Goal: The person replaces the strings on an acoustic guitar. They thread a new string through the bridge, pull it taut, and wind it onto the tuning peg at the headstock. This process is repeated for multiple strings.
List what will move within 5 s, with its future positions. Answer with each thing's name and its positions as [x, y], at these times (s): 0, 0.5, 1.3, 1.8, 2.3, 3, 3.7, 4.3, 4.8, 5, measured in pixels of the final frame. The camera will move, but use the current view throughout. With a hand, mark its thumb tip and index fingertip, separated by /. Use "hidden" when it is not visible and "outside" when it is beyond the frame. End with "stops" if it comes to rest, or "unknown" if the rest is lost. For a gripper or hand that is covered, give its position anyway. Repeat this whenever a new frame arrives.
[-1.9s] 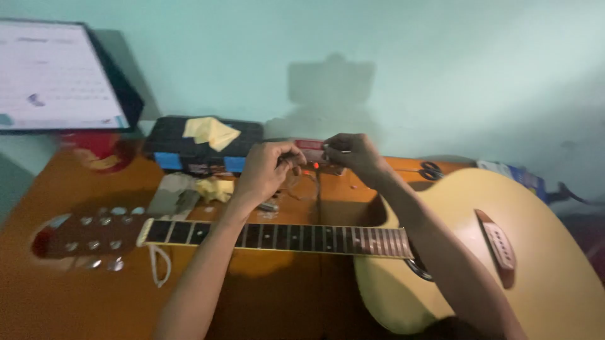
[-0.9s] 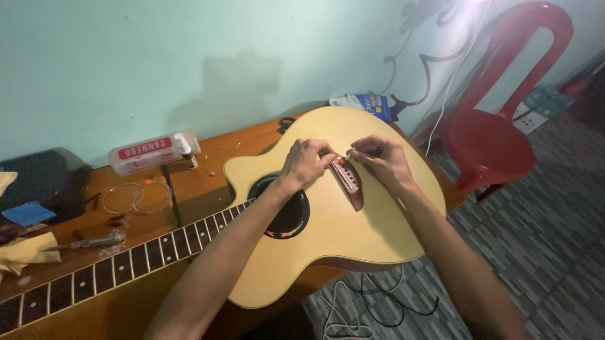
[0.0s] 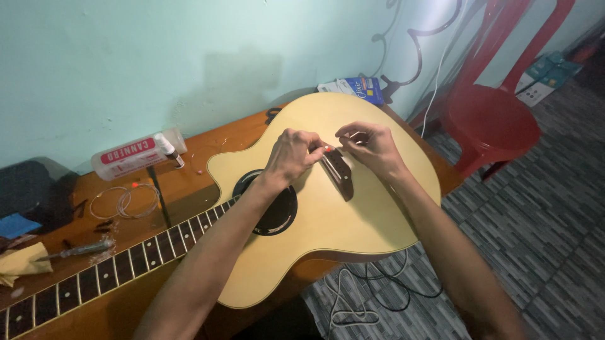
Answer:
small bridge pin: [344, 138] [341, 146] [343, 147] [338, 147] [342, 147] [339, 147] [336, 147] [329, 148] stops
right hand: [341, 142]/[336, 134] [336, 149]/[328, 149] [338, 146]/[334, 139] [341, 145]/[336, 136] [350, 152]/[332, 154] [349, 157]/[339, 159] [340, 158]/[341, 156] [333, 142]/[329, 137] [335, 149]/[330, 155] [332, 149]/[329, 153]

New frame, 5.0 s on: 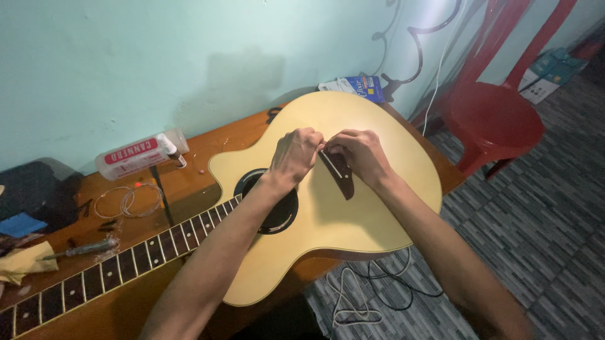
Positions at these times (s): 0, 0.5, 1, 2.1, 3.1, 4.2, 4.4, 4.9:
thin guitar string with red ball end: [321, 145] [323, 143] [322, 142] [319, 142] [316, 140] [275, 92] [233, 100] [226, 184]
left hand: [322, 144]/[319, 153] [324, 139]/[322, 144] [323, 134]/[318, 141] [317, 139]/[316, 148] [310, 136]/[311, 144] [247, 94]/[264, 81] [221, 83]/[231, 95] [162, 212]/[165, 217]
right hand: [332, 147]/[329, 151] [334, 140]/[329, 140] [334, 139]/[330, 141] [334, 145]/[329, 146] [326, 145]/[334, 145] [336, 147]/[329, 147] [322, 141]/[319, 144] [298, 149]/[296, 150]

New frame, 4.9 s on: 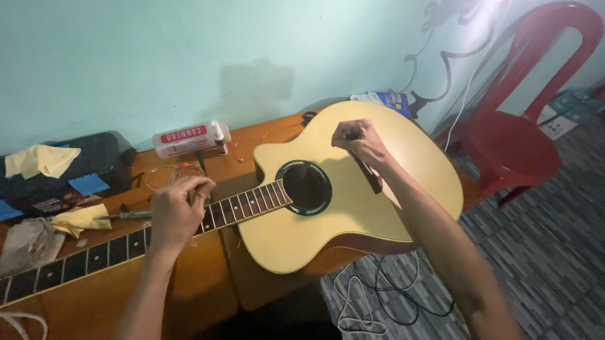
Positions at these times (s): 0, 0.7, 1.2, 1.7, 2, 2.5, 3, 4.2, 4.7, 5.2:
thin guitar string with red ball end: [269, 167] [276, 160] [275, 157] [202, 167] [156, 181] [130, 201] [86, 216] [103, 219] [96, 211] [98, 225]
left hand: [212, 184]/[214, 189] [218, 188]/[222, 196] [212, 190]/[216, 193] [69, 191]/[75, 198] outside outside outside [11, 248]/[19, 243] outside outside/[2, 242]
right hand: [334, 144]/[332, 145] [340, 129]/[335, 125] [337, 123]/[335, 119] [317, 138]/[318, 141] [294, 153]/[296, 155] [253, 170]/[258, 172] [215, 180]/[218, 179] [175, 201]/[170, 194] [183, 227]/[178, 201] [187, 224]/[179, 207]

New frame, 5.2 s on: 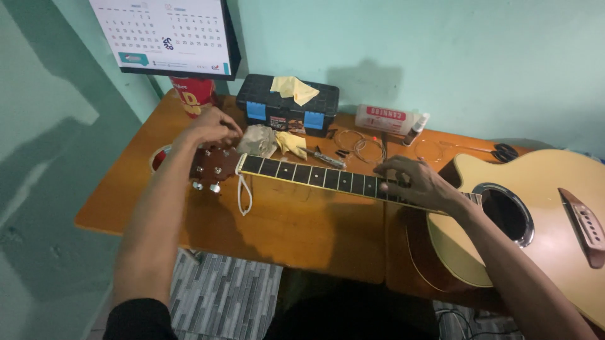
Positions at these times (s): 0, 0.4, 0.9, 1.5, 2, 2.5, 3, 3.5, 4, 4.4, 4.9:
thin guitar string with red ball end: [307, 155] [311, 159] [329, 168] [331, 167] [362, 172] [384, 168] [509, 176] [450, 146] [357, 128] [343, 122] [325, 133]
left hand: [236, 136]/[241, 135] [249, 147]/[247, 140] [312, 189]/[320, 141] [312, 203]/[315, 180] [306, 203]/[324, 175] [339, 169]/[340, 148] [489, 179]/[511, 150] [441, 143]/[434, 147] [355, 122]/[351, 127] [346, 118]/[342, 125] [326, 129]/[324, 131]
right hand: [381, 190]/[377, 173] [370, 206]/[369, 178] [332, 202]/[332, 174] [337, 204]/[335, 166] [492, 194]/[485, 156] [546, 205]/[545, 182] [551, 194]/[548, 193] [527, 182]/[519, 180] [459, 169]/[453, 170] [424, 167]/[426, 149] [273, 230]/[271, 218]

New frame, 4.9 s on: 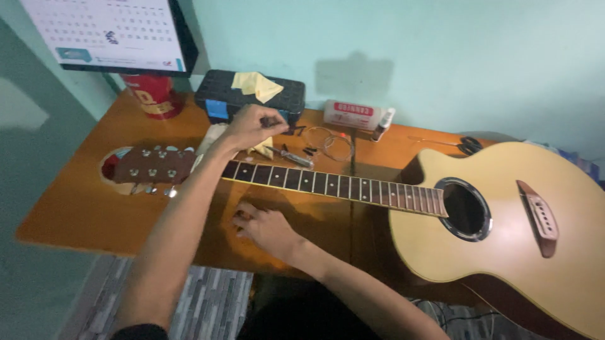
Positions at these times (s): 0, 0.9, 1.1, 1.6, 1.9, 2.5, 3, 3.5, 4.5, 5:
thin guitar string with red ball end: [286, 129] [356, 158] [360, 161] [379, 172] [382, 167] hidden hidden hidden hidden hidden
coiled guitar string with orange and green ends: [338, 147] [338, 147] [338, 147] [338, 147] [338, 147] [338, 147] [338, 147] [338, 147] [357, 139] [345, 138]
left hand: [287, 126]/[285, 128] [266, 177]/[265, 181] [265, 176]/[267, 177] [273, 179]/[277, 176] [292, 179]/[302, 169] [306, 181]/[306, 174] [304, 180]/[307, 176] [316, 165]/[316, 161] [368, 121]/[377, 121] [340, 127]/[354, 132]
right hand: [236, 233]/[233, 220] [496, 128]/[495, 135] [488, 125]/[486, 128] [460, 128]/[460, 132] [439, 127]/[439, 128] [384, 142]/[378, 128] [432, 153]/[452, 154] [452, 110]/[450, 113] [431, 129]/[430, 123] [364, 171]/[364, 162]

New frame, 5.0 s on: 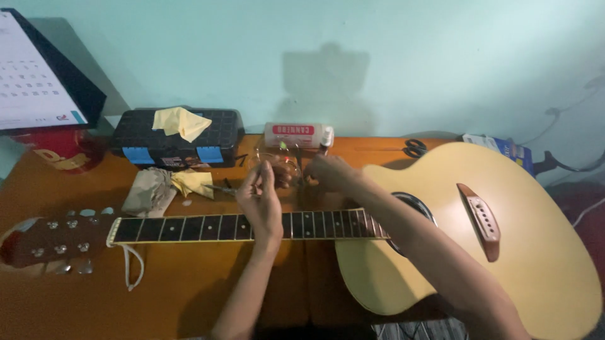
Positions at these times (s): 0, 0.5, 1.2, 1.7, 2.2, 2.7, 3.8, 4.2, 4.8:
coiled guitar string with orange and green ends: [282, 165] [284, 164] [349, 168] [361, 167] [362, 171] [324, 155] [269, 165] [274, 166] [312, 169]
left hand: [265, 163]/[282, 164] [277, 155]/[294, 153] [358, 175]/[365, 156] [368, 190]/[386, 181] [373, 200]/[383, 192] [301, 159]/[317, 158] [244, 156]/[257, 149] [250, 156]/[264, 150] [295, 158]/[308, 157]
right hand: [314, 188]/[313, 179] [334, 137]/[331, 137] [398, 143]/[381, 142] [406, 156]/[390, 151] [411, 155]/[393, 150] [381, 125]/[376, 125] [332, 204]/[322, 191] [328, 178]/[312, 172] [359, 167]/[346, 134]

